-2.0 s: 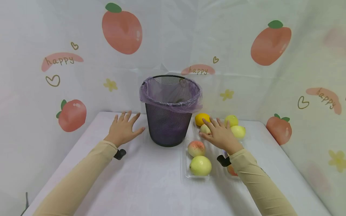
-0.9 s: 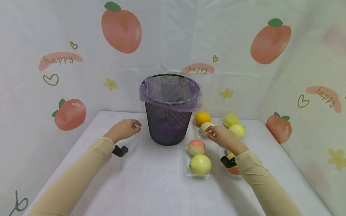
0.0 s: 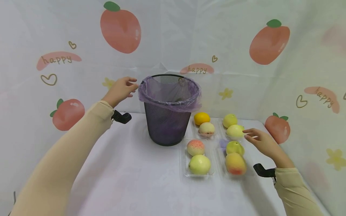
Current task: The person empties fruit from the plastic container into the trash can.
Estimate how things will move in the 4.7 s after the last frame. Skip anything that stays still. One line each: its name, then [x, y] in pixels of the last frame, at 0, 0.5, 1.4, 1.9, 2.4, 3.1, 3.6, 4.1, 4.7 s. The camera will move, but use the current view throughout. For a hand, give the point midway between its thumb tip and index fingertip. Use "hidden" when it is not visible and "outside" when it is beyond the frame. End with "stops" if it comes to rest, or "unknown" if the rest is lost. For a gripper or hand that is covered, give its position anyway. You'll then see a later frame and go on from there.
clear plastic clamshell container: [236, 160] [236, 160] [236, 160] [236, 160] [236, 160] [235, 157] [235, 155] [235, 155] [234, 149]
yellow-orange peach: [235, 164] [235, 164] [235, 164] [235, 164] [235, 164] [235, 162] [232, 161] [232, 160] [232, 155]
pale yellow lemon: [235, 148] [235, 148] [235, 148] [235, 148] [235, 148] [234, 147] [228, 146] [228, 146] [230, 141]
right hand: [243, 135] [253, 147] [247, 158] [247, 157] [247, 158] [246, 158] [248, 157] [249, 157] [251, 153]

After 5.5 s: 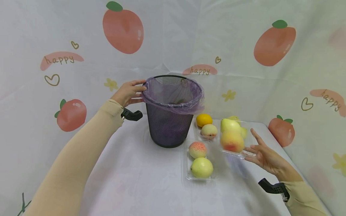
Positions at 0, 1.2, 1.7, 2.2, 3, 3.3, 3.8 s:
clear plastic clamshell container: [236, 138] [230, 101] [225, 87] [215, 74] [201, 72] [198, 70] [191, 72]
yellow-orange peach: [232, 142] [225, 105] [219, 91] [208, 79] [194, 80] [194, 80] [190, 83]
pale yellow lemon: [231, 127] [226, 92] [223, 77] [214, 66] [198, 62] [196, 61] [189, 64]
right hand: [252, 139] [247, 100] [242, 83] [229, 67] [206, 61] [202, 60] [193, 62]

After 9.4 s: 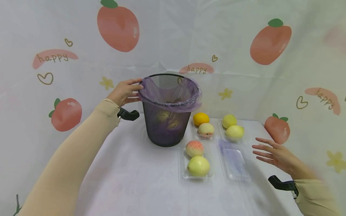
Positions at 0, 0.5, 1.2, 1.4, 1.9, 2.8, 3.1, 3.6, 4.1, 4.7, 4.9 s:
clear plastic clamshell container: [196, 161] [196, 161] [196, 161] [196, 161] [196, 161] [197, 162] [197, 162] [200, 159] [209, 148] [222, 130] [227, 121]
pink speckled peach: [194, 149] [194, 149] [194, 149] [194, 149] [194, 149] [193, 150] [193, 150] [195, 147] [204, 135] [218, 118] [223, 110]
pale yellow lemon: [198, 166] [198, 166] [198, 166] [198, 166] [198, 166] [196, 168] [195, 168] [197, 165] [205, 154] [219, 135] [222, 126]
right hand: [259, 144] [226, 145] [211, 157] [209, 160] [208, 162] [211, 158] [211, 158] [214, 155] [223, 145] [238, 128] [242, 120]

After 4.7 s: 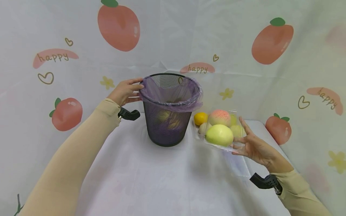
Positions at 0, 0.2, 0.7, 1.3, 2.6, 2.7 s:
clear plastic clamshell container: [223, 130] [228, 121] [230, 97] [224, 78] [214, 64] [213, 63]
pink speckled peach: [220, 118] [224, 110] [229, 86] [223, 67] [213, 54] [212, 54]
pale yellow lemon: [220, 136] [223, 126] [224, 101] [215, 83] [206, 74] [205, 74]
right hand: [240, 128] [244, 120] [249, 95] [239, 70] [222, 54] [220, 54]

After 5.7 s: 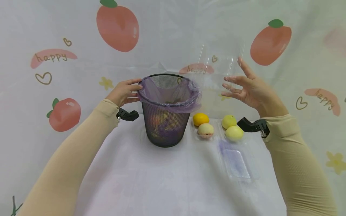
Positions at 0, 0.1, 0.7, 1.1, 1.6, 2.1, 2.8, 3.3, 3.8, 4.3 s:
clear plastic clamshell container: hidden [221, 75] [220, 122] [208, 150] [197, 164] stops

